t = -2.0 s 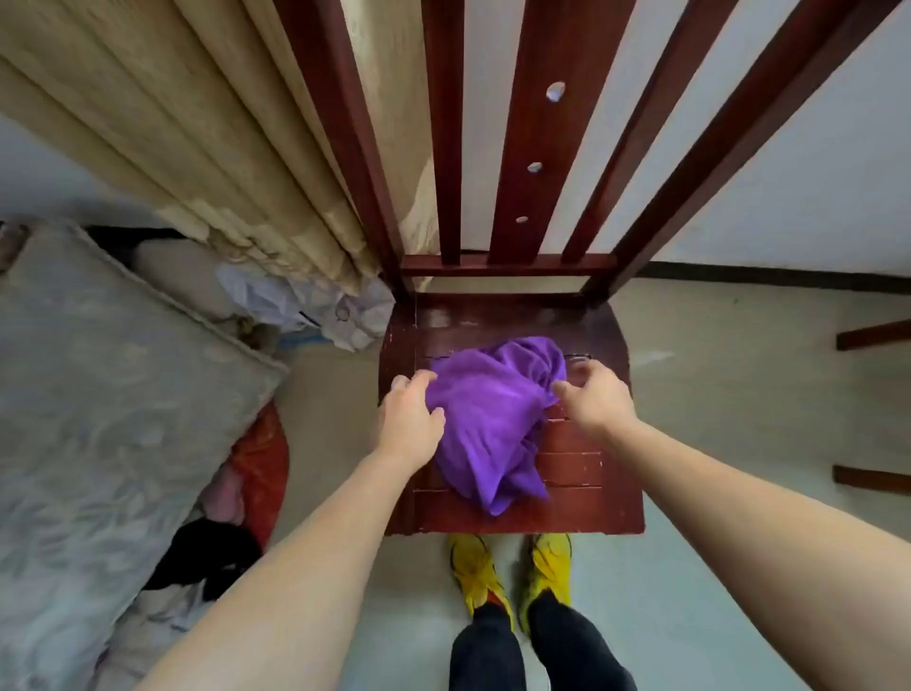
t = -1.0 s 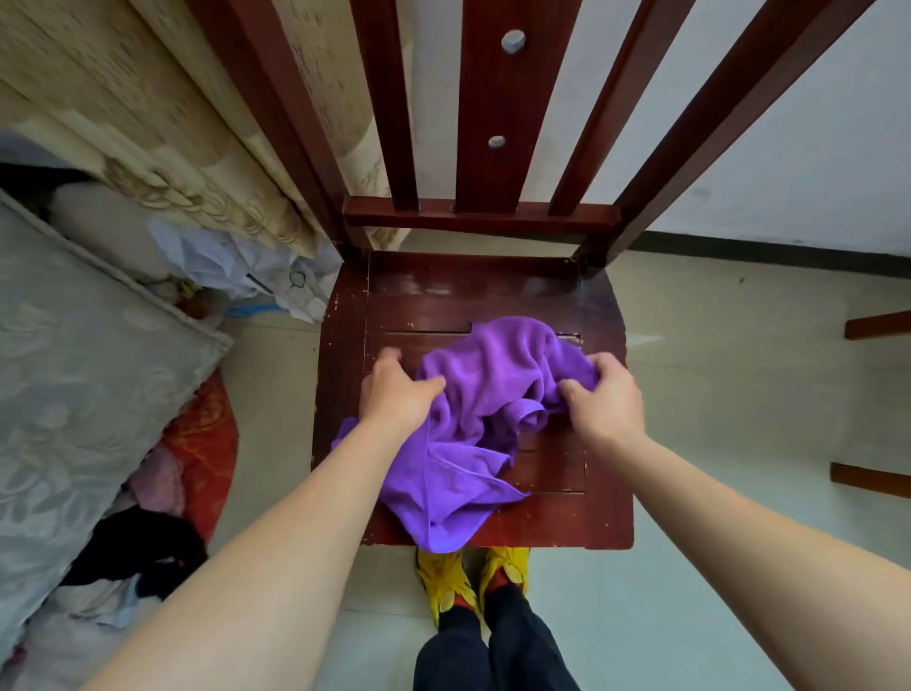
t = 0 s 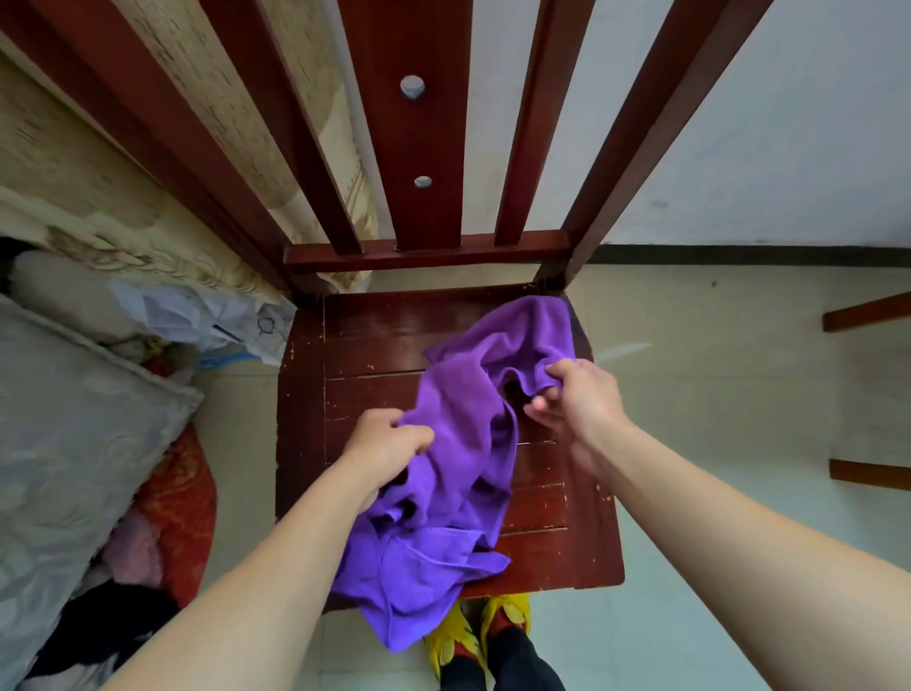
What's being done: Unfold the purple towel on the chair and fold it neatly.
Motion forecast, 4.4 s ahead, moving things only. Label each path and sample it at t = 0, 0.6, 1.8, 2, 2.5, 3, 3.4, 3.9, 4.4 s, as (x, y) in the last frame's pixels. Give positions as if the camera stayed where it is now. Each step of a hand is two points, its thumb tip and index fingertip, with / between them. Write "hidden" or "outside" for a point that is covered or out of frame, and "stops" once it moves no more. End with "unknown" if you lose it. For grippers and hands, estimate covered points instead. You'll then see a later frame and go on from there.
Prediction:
purple towel: (455, 463) (450, 466) (435, 425) (439, 430) (436, 442) (441, 435) (448, 427) (445, 432) (447, 441)
left hand: (420, 446)/(418, 445) (395, 368)/(398, 378) (374, 393)/(354, 404) (394, 441)/(378, 453) (315, 457)/(300, 452) (294, 390)/(286, 370) (366, 380)/(353, 338) (389, 563)/(360, 576) (407, 555)/(373, 545)
right hand: (545, 373)/(547, 371) (558, 386)/(562, 375) (518, 376)/(539, 402) (500, 445)/(518, 462) (574, 491)/(597, 489) (558, 358)/(566, 359) (524, 375)/(522, 326) (528, 537)/(556, 580) (536, 489)/(552, 493)

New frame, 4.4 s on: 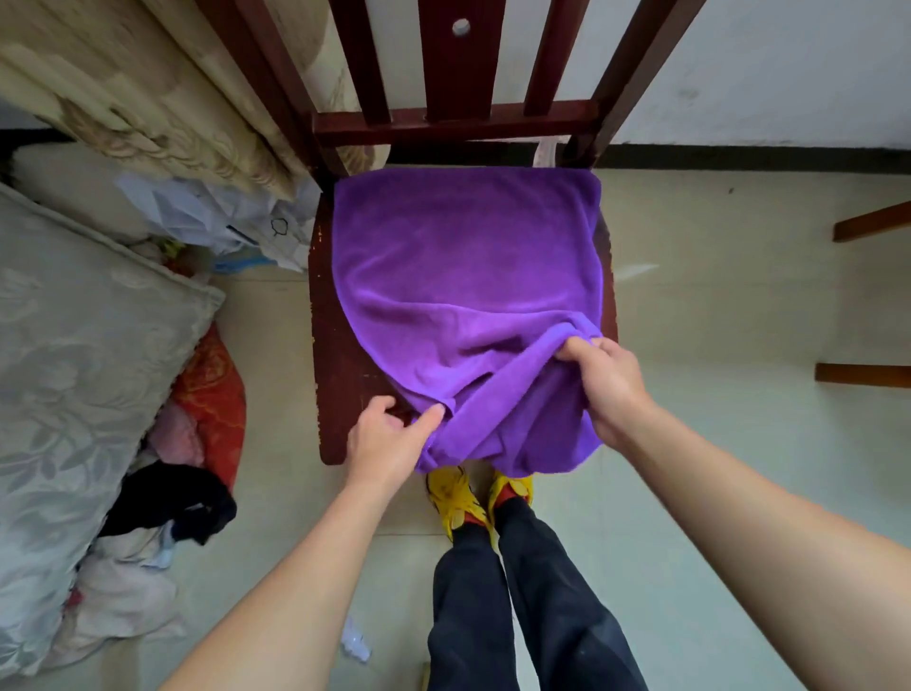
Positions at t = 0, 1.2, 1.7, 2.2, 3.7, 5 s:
purple towel: (473, 313) (473, 325) (469, 318) (475, 283) (510, 482) (529, 526)
left hand: (437, 412)/(405, 408) (321, 320)/(304, 330) (385, 375)/(355, 386) (350, 340)/(341, 348) (247, 643)/(269, 640) (249, 623)/(236, 571)
right hand: (555, 350)/(569, 354) (654, 303)/(661, 347) (587, 365)/(608, 366) (629, 316)/(629, 349) (768, 689)/outside (854, 561)/(849, 538)

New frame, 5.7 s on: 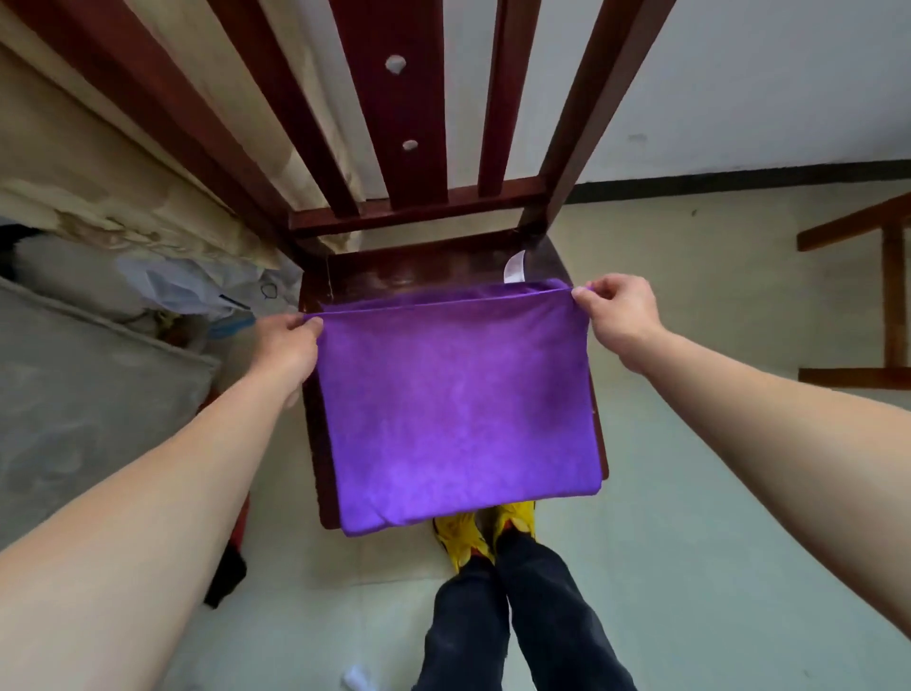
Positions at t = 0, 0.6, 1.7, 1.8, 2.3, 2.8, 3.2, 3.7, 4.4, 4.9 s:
left hand: (317, 319)/(328, 322) (331, 302)/(337, 315) (379, 454)/(373, 440) (391, 419)/(388, 399) (421, 378)/(413, 354) (422, 375)/(413, 351) (384, 323)/(374, 294) (339, 342)/(326, 321) (378, 525)/(350, 509) (376, 534)/(373, 530)
right hand: (574, 289)/(574, 297) (559, 271)/(562, 277) (552, 382)/(545, 369) (574, 336)/(570, 324) (533, 305)/(549, 295) (554, 287)/(567, 267) (496, 326)/(486, 305) (500, 320)/(495, 297) (564, 484)/(577, 470) (593, 497)/(598, 502)

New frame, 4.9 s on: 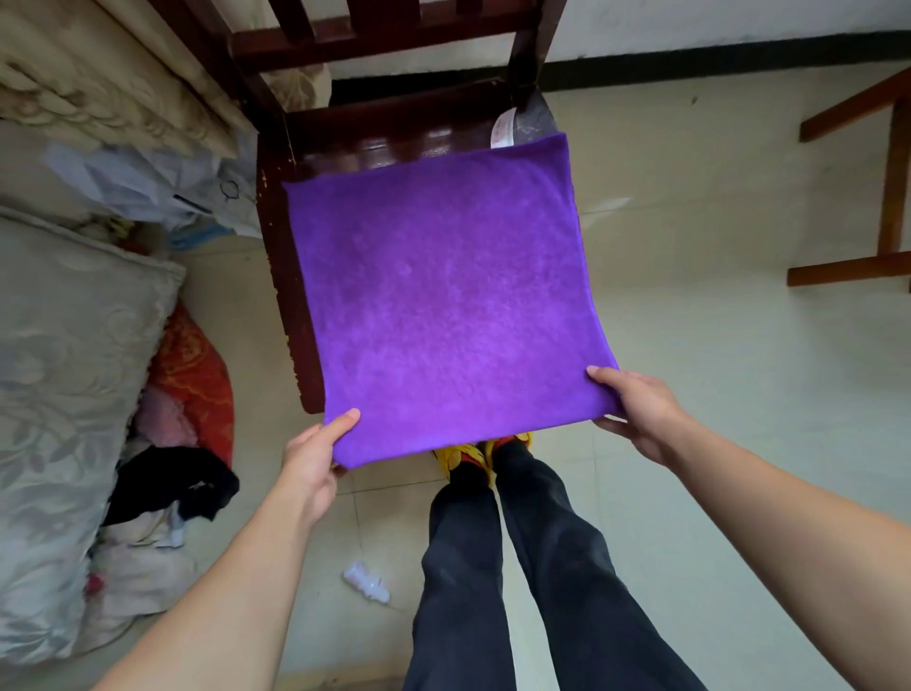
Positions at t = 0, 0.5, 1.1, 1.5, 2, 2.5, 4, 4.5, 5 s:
purple towel: (447, 302) (456, 322) (451, 292) (444, 264) (444, 259) (448, 260) (443, 279) (449, 290) (446, 294)
left hand: (360, 417)/(356, 414) (348, 470)/(320, 469) (297, 345)/(300, 332) (298, 235)/(301, 234) (287, 214)/(276, 216) (341, 223)/(335, 204) (327, 349)/(319, 356) (395, 359)/(394, 356) (435, 305)/(434, 283)
right hand: (586, 371)/(590, 378) (605, 381)/(632, 385) (622, 271)/(620, 261) (567, 179)/(575, 180) (564, 155)/(575, 159) (547, 149)/(540, 144) (579, 291)/(593, 289) (526, 317)/(527, 315) (552, 262)/(579, 255)

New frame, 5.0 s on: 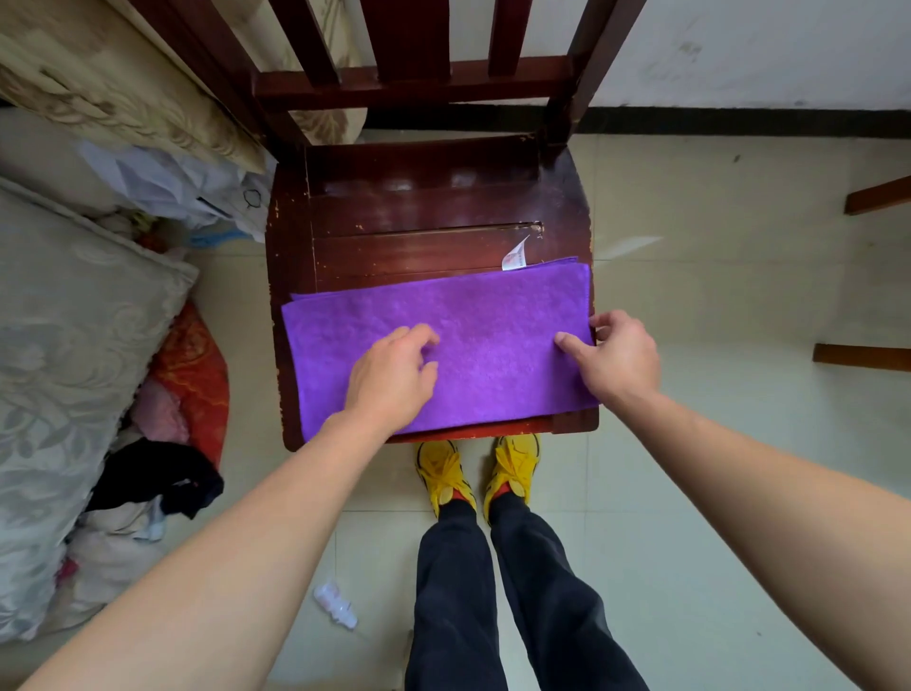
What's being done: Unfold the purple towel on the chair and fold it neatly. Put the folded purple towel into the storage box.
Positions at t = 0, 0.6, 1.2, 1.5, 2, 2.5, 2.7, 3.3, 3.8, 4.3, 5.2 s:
purple towel: (444, 349) (503, 354) (419, 358) (419, 364) (415, 367) (419, 360) (424, 363) (467, 345) (479, 346) (468, 376) (546, 470)
left hand: (430, 361)/(434, 337) (489, 339)/(484, 302) (340, 349)/(348, 337) (321, 354)/(332, 341) (383, 335)/(392, 333) (380, 337)/(379, 327) (385, 341)/(380, 329) (401, 325)/(412, 308) (411, 308)/(437, 279) (406, 413)/(402, 373) (422, 517)/(471, 457)
right hand: (559, 331)/(588, 325) (604, 357)/(618, 345) (400, 381)/(417, 355) (375, 394)/(388, 363) (432, 328)/(428, 321) (451, 383)/(444, 381) (485, 403)/(485, 407) (511, 359)/(531, 345) (540, 341)/(538, 319) (524, 426)/(512, 401) (618, 499)/(605, 455)

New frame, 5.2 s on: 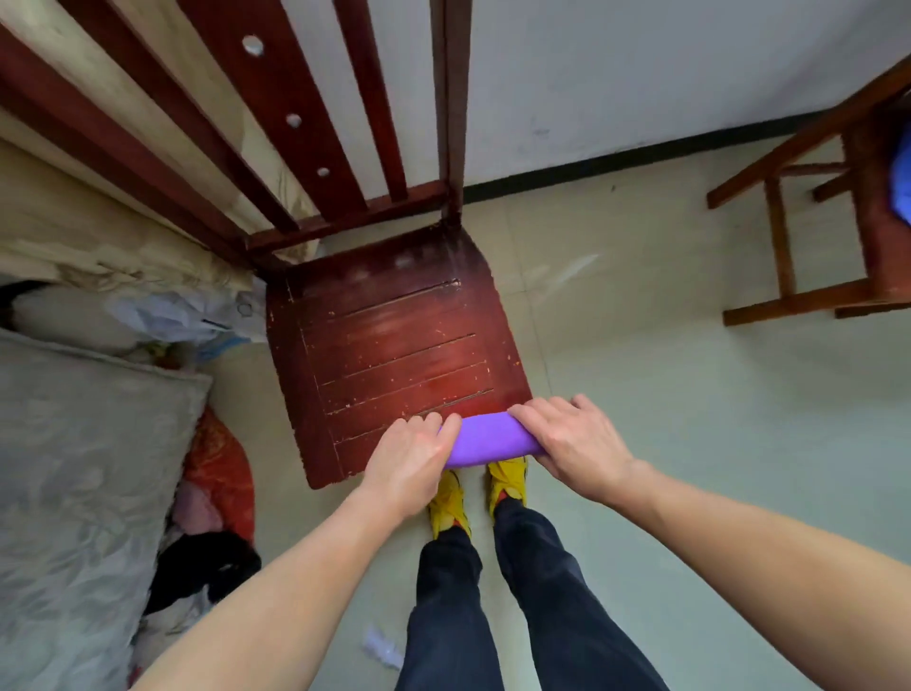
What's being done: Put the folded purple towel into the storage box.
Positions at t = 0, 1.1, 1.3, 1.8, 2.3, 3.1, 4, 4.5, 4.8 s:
purple towel: (487, 439) outside outside hidden hidden hidden hidden outside outside
left hand: (411, 491)/(436, 443) outside outside unknown
right hand: (539, 446)/(523, 419) outside outside unknown

